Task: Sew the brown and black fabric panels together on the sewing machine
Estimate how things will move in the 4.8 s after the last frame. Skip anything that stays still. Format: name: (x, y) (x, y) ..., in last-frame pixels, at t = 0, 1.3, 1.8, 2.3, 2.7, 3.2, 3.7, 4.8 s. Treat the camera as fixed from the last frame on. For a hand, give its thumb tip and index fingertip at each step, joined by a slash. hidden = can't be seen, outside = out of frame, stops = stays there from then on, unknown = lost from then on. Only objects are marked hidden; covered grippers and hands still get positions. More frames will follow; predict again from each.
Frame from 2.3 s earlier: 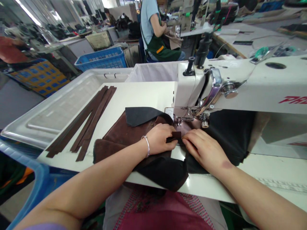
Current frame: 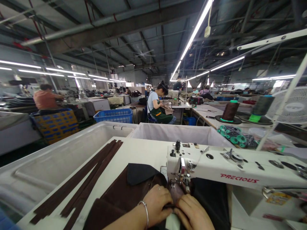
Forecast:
left hand: (173, 213)/(172, 206) (169, 210)/(171, 206) (174, 214)/(170, 207) (172, 210)/(171, 210) (171, 204)/(173, 204) (174, 204)/(171, 208) (165, 201)/(171, 189) (173, 218)/(173, 215)

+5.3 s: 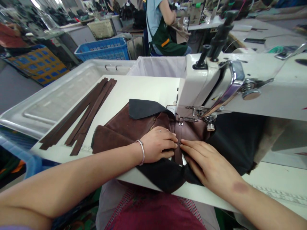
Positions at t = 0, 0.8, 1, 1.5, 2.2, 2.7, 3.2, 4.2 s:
brown and black fabric panel assembly: (178, 137) (178, 134) (179, 135) (178, 131) (178, 127) (178, 126) (177, 127) (176, 144)
left hand: (176, 153)/(178, 148) (179, 136)/(174, 139) (177, 147)/(179, 146) (178, 142)/(180, 139) (177, 135)/(179, 134) (177, 134)/(179, 133) (175, 133)/(176, 131) (175, 140)/(175, 126)
right hand: (190, 158)/(181, 147) (191, 153)/(180, 144) (193, 153)/(184, 144) (192, 148)/(182, 138) (192, 141)/(181, 132) (191, 141)/(181, 131) (186, 143)/(181, 131) (193, 128)/(190, 128)

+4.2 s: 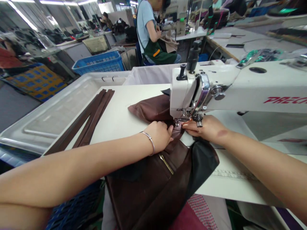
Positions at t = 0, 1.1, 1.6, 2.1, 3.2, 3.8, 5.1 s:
brown and black fabric panel assembly: (175, 144) (175, 142) (175, 140) (176, 140) (178, 138) (185, 143) (195, 152)
left hand: (173, 140)/(172, 128) (175, 137)/(178, 129) (175, 134)/(178, 128) unknown
right hand: (188, 127)/(186, 128) (187, 130)/(182, 129) (188, 128)/(181, 128) (188, 127)/(181, 126) (208, 153)/(206, 146) (240, 135)/(248, 128) (248, 164)/(233, 146)

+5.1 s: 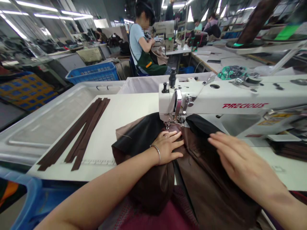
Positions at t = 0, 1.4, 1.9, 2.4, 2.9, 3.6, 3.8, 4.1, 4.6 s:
brown and black fabric panel assembly: (182, 151) (172, 149) (170, 151) (169, 144) (169, 140) (168, 141) (168, 141) (168, 140) (169, 143)
left hand: (183, 156)/(185, 143) (164, 141)/(165, 144) (167, 157)/(172, 149) (166, 147)/(171, 141) (166, 144)/(169, 136) (153, 173)/(163, 166) (162, 182)/(160, 169) (163, 169)/(162, 138) (162, 163)/(167, 160)
right hand: (221, 156)/(209, 142) (180, 176)/(171, 164) (181, 175)/(171, 163) (178, 165)/(169, 153) (176, 153)/(169, 143) (173, 165)/(165, 151) (173, 165)/(165, 153) (173, 166)/(165, 154) (185, 199)/(174, 178)

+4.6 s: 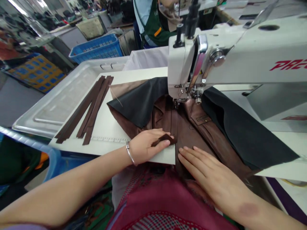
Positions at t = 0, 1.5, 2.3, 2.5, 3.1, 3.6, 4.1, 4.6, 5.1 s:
brown and black fabric panel assembly: (177, 124) (176, 117) (174, 115) (175, 115) (176, 114) (175, 113) (175, 111) (174, 109) (169, 100)
left hand: (169, 145)/(174, 142) (171, 156)/(180, 142) (172, 144)/(176, 142) (174, 145)/(178, 143) (177, 142)/(177, 142) (178, 141)/(180, 138) (174, 144)/(181, 138) (174, 140)/(180, 134) (174, 127)/(180, 123)
right hand: (192, 179)/(180, 160) (191, 161)/(179, 153) (190, 153)/(180, 146) (190, 153)/(180, 147) (185, 150)/(181, 144) (186, 144)/(182, 138) (187, 152)/(179, 147) (183, 148)/(178, 145) (183, 136)/(177, 132)

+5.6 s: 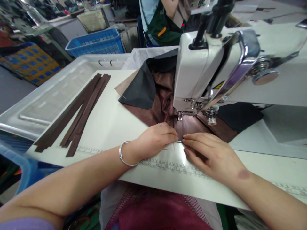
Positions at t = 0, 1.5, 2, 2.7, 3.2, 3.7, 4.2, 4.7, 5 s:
brown and black fabric panel assembly: (173, 106) (167, 92) (166, 92) (132, 131) (130, 146) (132, 131) (130, 155) (126, 160) (131, 155)
short brown fabric strip: hidden hidden hidden hidden hidden hidden (295, 171) (184, 149) (175, 121)
left hand: (175, 141)/(180, 141) (175, 124)/(178, 123) unknown
right hand: (191, 151)/(183, 143) (185, 134)/(182, 122) (185, 133)/(182, 122) (161, 156)/(161, 150) (187, 169)/(182, 166) outside (305, 195)/(288, 178) (177, 207)/(164, 200) (180, 158)/(177, 155)

